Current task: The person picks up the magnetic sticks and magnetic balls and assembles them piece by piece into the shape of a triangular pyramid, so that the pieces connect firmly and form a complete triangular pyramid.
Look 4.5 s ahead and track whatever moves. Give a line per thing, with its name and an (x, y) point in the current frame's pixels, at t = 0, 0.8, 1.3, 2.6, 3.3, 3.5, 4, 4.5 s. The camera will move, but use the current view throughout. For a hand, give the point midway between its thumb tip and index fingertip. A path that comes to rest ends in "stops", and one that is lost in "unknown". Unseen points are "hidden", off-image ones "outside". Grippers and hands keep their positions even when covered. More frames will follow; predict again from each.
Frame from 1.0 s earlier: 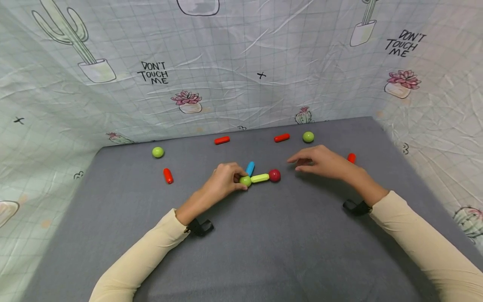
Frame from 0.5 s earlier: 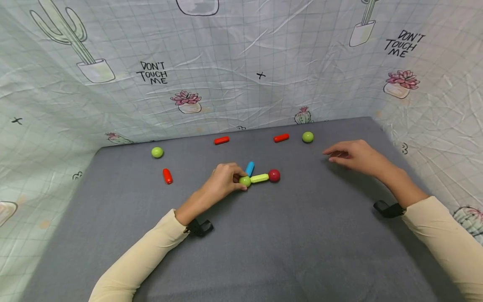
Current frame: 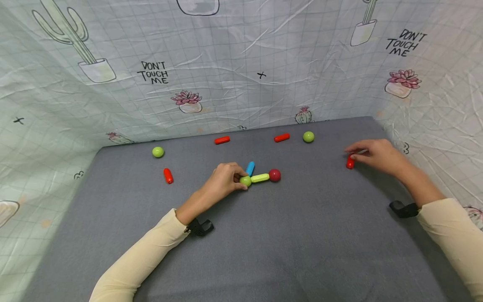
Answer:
red magnetic stick: (351, 162) (348, 161) (338, 161) (312, 157) (300, 159) (296, 161) (287, 164) (283, 164)
right hand: (349, 155) (352, 161) (343, 159) (316, 155) (304, 158) (300, 159) (290, 162) (286, 161)

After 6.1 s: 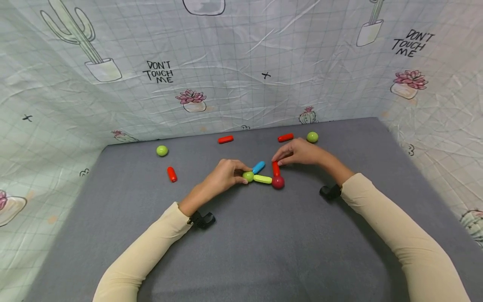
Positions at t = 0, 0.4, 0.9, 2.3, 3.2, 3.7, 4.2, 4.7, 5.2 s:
green magnetic ball: (248, 176) (251, 169) hidden (254, 153) stops
blue magnetic stick: (259, 167) (265, 165) (266, 165) (267, 159) stops
lime green magnetic stick: (263, 179) (262, 178) (261, 175) (256, 163) stops
dark red magnetic ball: (278, 182) (274, 187) (269, 188) (259, 178) stops
green magnetic ball: (312, 138) (312, 138) (312, 138) (312, 137) (312, 137) (312, 140) (307, 143) (306, 147) (298, 154)
left hand: (249, 177) (251, 169) (259, 176) stops
right hand: (275, 164) (277, 169) (277, 172) (312, 136) (312, 137) (311, 140) (307, 143) (305, 146) (297, 154)

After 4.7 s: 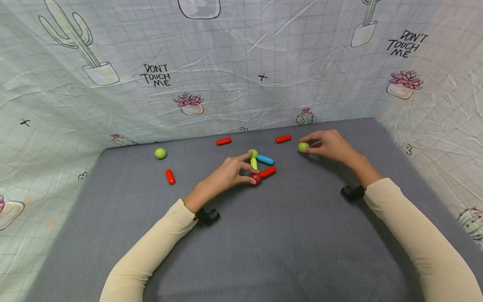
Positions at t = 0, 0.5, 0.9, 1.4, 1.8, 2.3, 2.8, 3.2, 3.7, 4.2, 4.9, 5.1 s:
dark red magnetic ball: (256, 179) (256, 178) (255, 178) (255, 179) (255, 178) (254, 179) (253, 180) (246, 181) stops
red magnetic stick: (268, 172) (268, 172) (267, 172) (267, 172) (267, 171) (266, 171) (266, 175) (261, 177) stops
green magnetic ball: (303, 148) (296, 155) (290, 158) (281, 164) (277, 164) (277, 164) (279, 169) (274, 173) stops
right hand: (303, 147) (294, 155) (288, 159) (278, 164) (275, 165) (275, 165) (277, 170) (273, 174) stops

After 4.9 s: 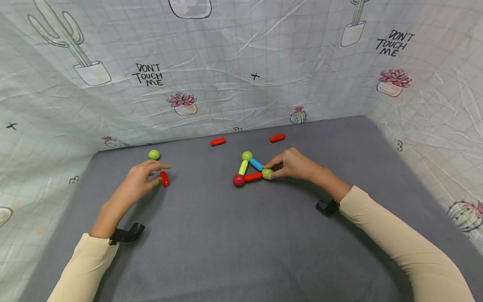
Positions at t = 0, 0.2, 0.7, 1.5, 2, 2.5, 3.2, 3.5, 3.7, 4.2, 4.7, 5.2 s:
red magnetic stick: (165, 179) (165, 179) (166, 178) (171, 173) (178, 171) (190, 170) (204, 170) (213, 166) (218, 164) (231, 157) (240, 156) (244, 157)
left hand: (164, 174) (159, 179) (165, 182) (169, 175) (178, 173) (189, 174) (203, 173) (212, 169) (217, 167) (231, 160) (239, 159) (244, 160)

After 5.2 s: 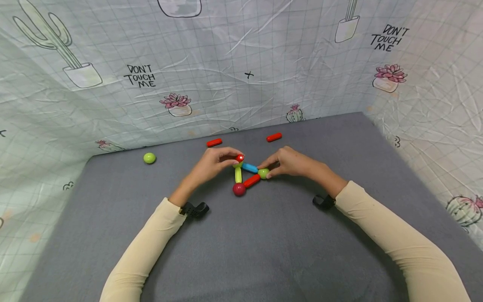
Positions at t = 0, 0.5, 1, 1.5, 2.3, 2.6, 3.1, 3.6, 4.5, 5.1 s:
green magnetic ball: (238, 164) (234, 167) (227, 173) stops
dark red magnetic ball: (239, 190) (243, 192) (249, 190) stops
green magnetic ball: (263, 173) (262, 170) (255, 164) stops
red magnetic stick: (239, 158) (238, 160) (232, 168) stops
red magnetic stick: (274, 137) (274, 137) (274, 137) (274, 137) (272, 138) (271, 138) (271, 137) (268, 142) (267, 148) (266, 149)
left hand: (240, 160) (238, 163) (231, 171) stops
right hand: (261, 174) (260, 171) (253, 164) (258, 157) (270, 140) (269, 140) (269, 139) (266, 144) (265, 149) (266, 151)

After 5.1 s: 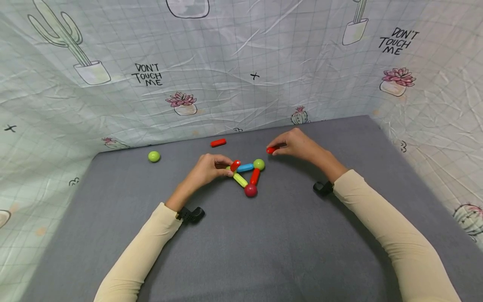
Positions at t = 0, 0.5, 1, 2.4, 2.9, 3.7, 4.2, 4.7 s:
red magnetic stick: (270, 150) (270, 152) (267, 152) (254, 162) stops
right hand: (270, 152) (269, 153) (265, 155) (252, 165) (251, 165) (254, 167) (253, 165) (256, 167)

